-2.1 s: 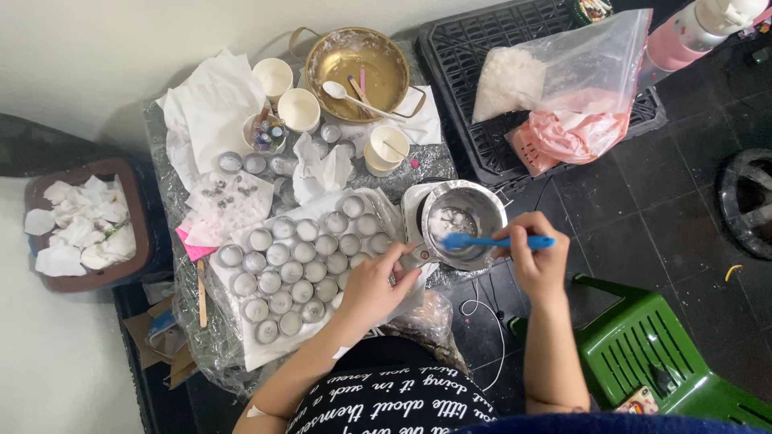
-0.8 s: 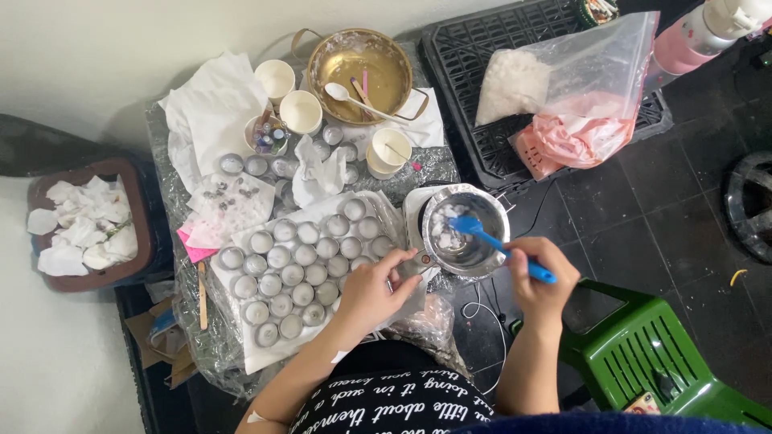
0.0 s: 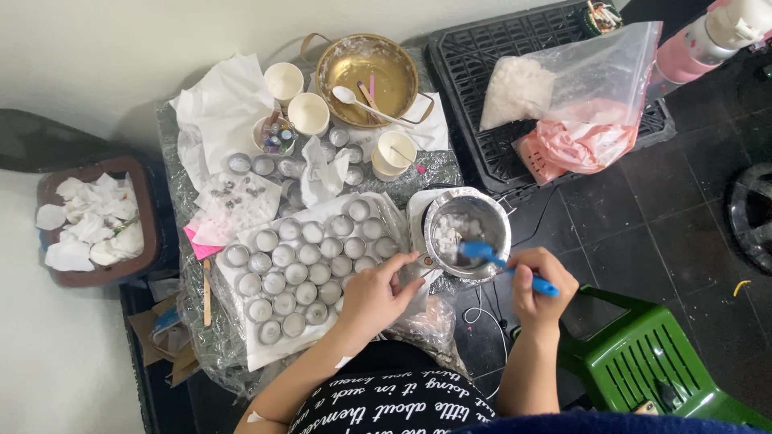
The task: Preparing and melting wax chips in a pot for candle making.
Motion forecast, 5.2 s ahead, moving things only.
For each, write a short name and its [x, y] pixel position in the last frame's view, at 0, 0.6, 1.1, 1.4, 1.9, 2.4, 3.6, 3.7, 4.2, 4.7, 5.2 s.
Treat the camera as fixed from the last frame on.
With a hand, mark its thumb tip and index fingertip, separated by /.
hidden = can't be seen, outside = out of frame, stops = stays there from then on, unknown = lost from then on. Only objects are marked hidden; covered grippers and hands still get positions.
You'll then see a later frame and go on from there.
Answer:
blue silicone spatula: [508, 268] [511, 262] [493, 255] [499, 261] [513, 265] [497, 260] [500, 271] [492, 252] [501, 265] [493, 248] [509, 267]
right hand: [512, 259]/[512, 264] [521, 253]/[515, 256] [514, 253]/[509, 258] [531, 254]/[520, 258] [530, 255]/[522, 259] [523, 262]/[517, 265] [523, 260]/[512, 266] [512, 258]/[505, 263] [529, 254]/[515, 260] [504, 254]/[500, 258] [527, 251]/[517, 257]

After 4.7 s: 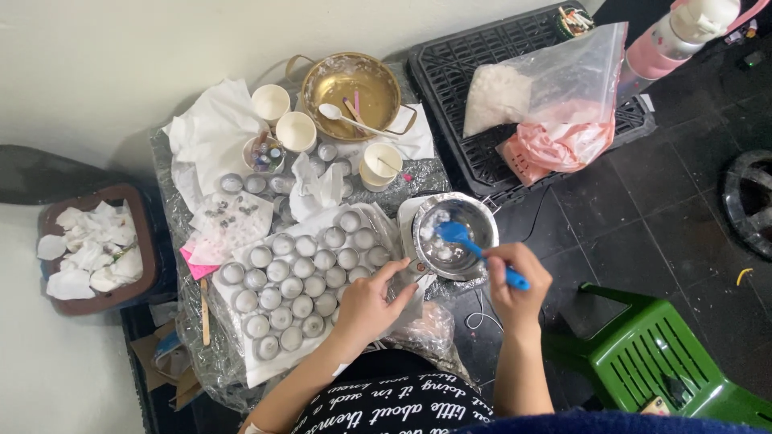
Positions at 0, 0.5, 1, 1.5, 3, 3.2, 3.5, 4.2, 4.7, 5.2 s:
blue silicone spatula: [482, 254] [499, 272] [487, 261] [506, 264] [493, 257] [489, 272] [501, 262] [494, 268] [506, 266] [504, 265]
right hand: [493, 260]/[490, 264] [516, 256]/[507, 262] [507, 255]/[501, 261] [521, 250]/[512, 257] [506, 257]/[501, 262] [514, 259]/[504, 266] [527, 260]/[525, 260] [503, 286]/[508, 281] [513, 276]/[516, 266] [521, 267]/[523, 262]

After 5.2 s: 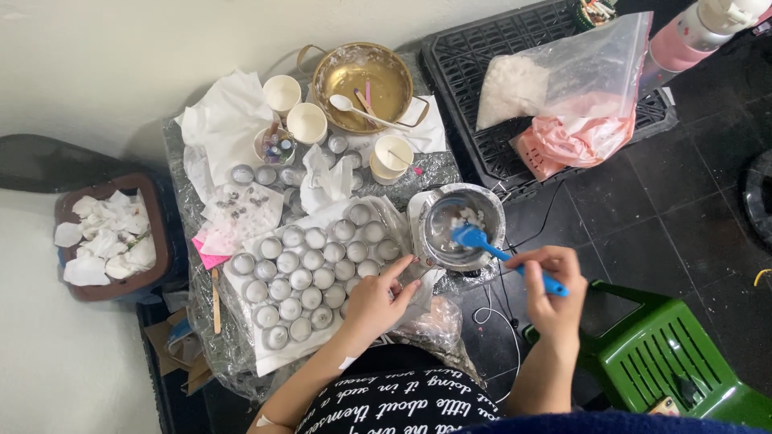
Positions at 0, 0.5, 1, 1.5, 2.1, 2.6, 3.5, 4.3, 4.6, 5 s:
blue silicone spatula: [509, 259] [491, 256] [497, 266] [508, 261] [507, 259] [511, 246] [508, 261] [497, 261] [486, 255] [503, 270]
right hand: [527, 262]/[529, 256] [519, 260]/[519, 256] [513, 267]/[510, 266] [521, 261]/[515, 264] [513, 263]/[523, 266] [510, 265]/[514, 259] [513, 261]/[514, 258] [501, 262]/[503, 264] [495, 263]/[498, 266] [507, 261]/[506, 265]

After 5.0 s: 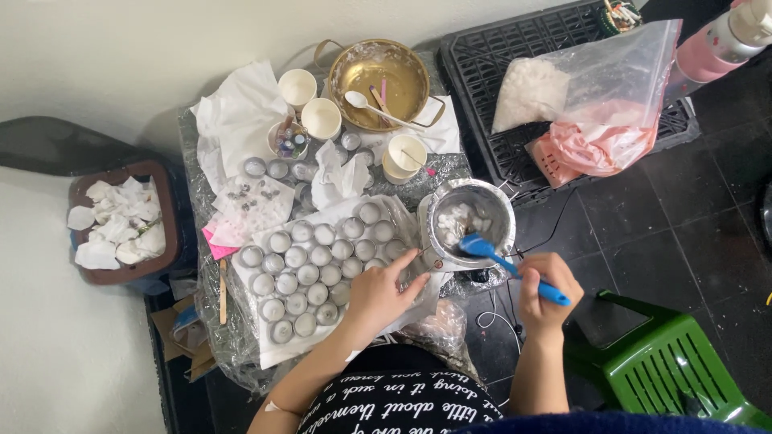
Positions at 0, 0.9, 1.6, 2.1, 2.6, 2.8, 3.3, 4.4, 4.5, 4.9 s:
blue silicone spatula: [513, 270] [509, 256] [504, 255] [509, 267] [494, 257] [504, 271] [499, 253] [534, 236] [529, 231] [523, 209]
left hand: [426, 278]/[416, 252] [427, 277]/[415, 251] [423, 283]/[424, 246] [420, 280]/[419, 246] [420, 282]/[419, 247] [419, 283]/[418, 247] [420, 288]/[418, 251] [447, 282]/[428, 240] [448, 279]/[429, 242] [442, 278]/[425, 247]
right hand: [517, 262]/[516, 266] [511, 254]/[513, 257] [510, 256]/[512, 258] [522, 260]/[520, 263] [499, 261]/[506, 260] [508, 263]/[512, 265] [507, 260]/[510, 260] [536, 224]/[547, 227] [534, 216]/[547, 221] [527, 196]/[539, 197]

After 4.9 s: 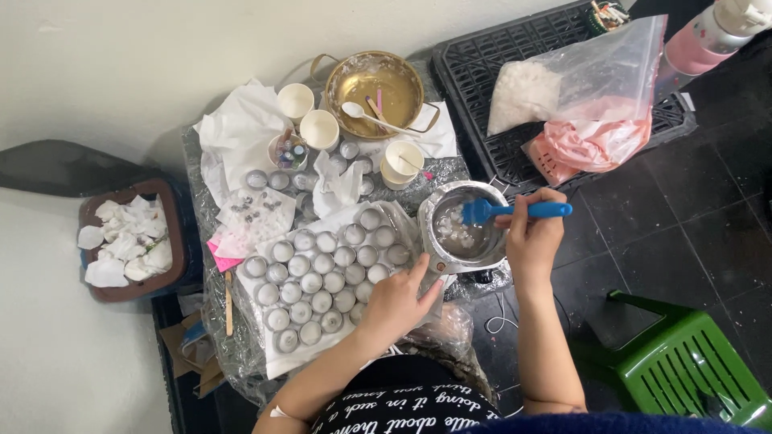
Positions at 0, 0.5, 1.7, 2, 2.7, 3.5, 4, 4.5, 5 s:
blue silicone spatula: [516, 211] [487, 199] [509, 233] [507, 212] [528, 223] [522, 228] [519, 235] [517, 242] [526, 244]
left hand: [439, 283]/[422, 253] [431, 276]/[425, 246] [424, 269]/[415, 246] [426, 268]/[417, 245] [434, 267]/[421, 251] [429, 269]/[417, 249] [426, 265]/[411, 246] [426, 267]/[413, 246] [428, 274]/[415, 256]
right hand: [520, 198]/[531, 198] [490, 192]/[497, 186] [510, 229]/[508, 228] [511, 215]/[513, 208] [526, 213]/[529, 217] [522, 230]/[524, 224] [513, 227]/[512, 235] [523, 225]/[511, 241] [524, 242]/[528, 239]

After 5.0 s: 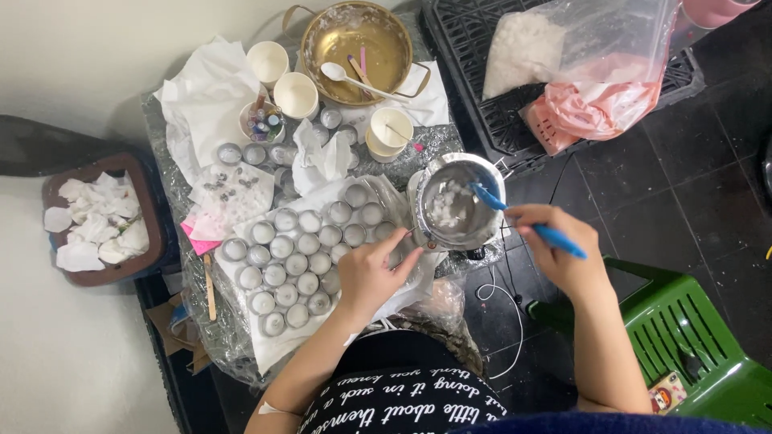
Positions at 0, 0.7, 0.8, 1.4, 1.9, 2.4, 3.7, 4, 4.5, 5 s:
blue silicone spatula: [526, 222] [516, 228] [518, 212] [498, 193] stops
right hand: [523, 219]/[528, 215] [514, 225]/[514, 226] [522, 213]/[522, 211] [520, 198]/[536, 183] [482, 244]/[489, 234] [483, 245]/[484, 236] [481, 237]/[483, 231] [484, 232]/[485, 226] [478, 231]/[486, 229] [472, 242]/[478, 238]

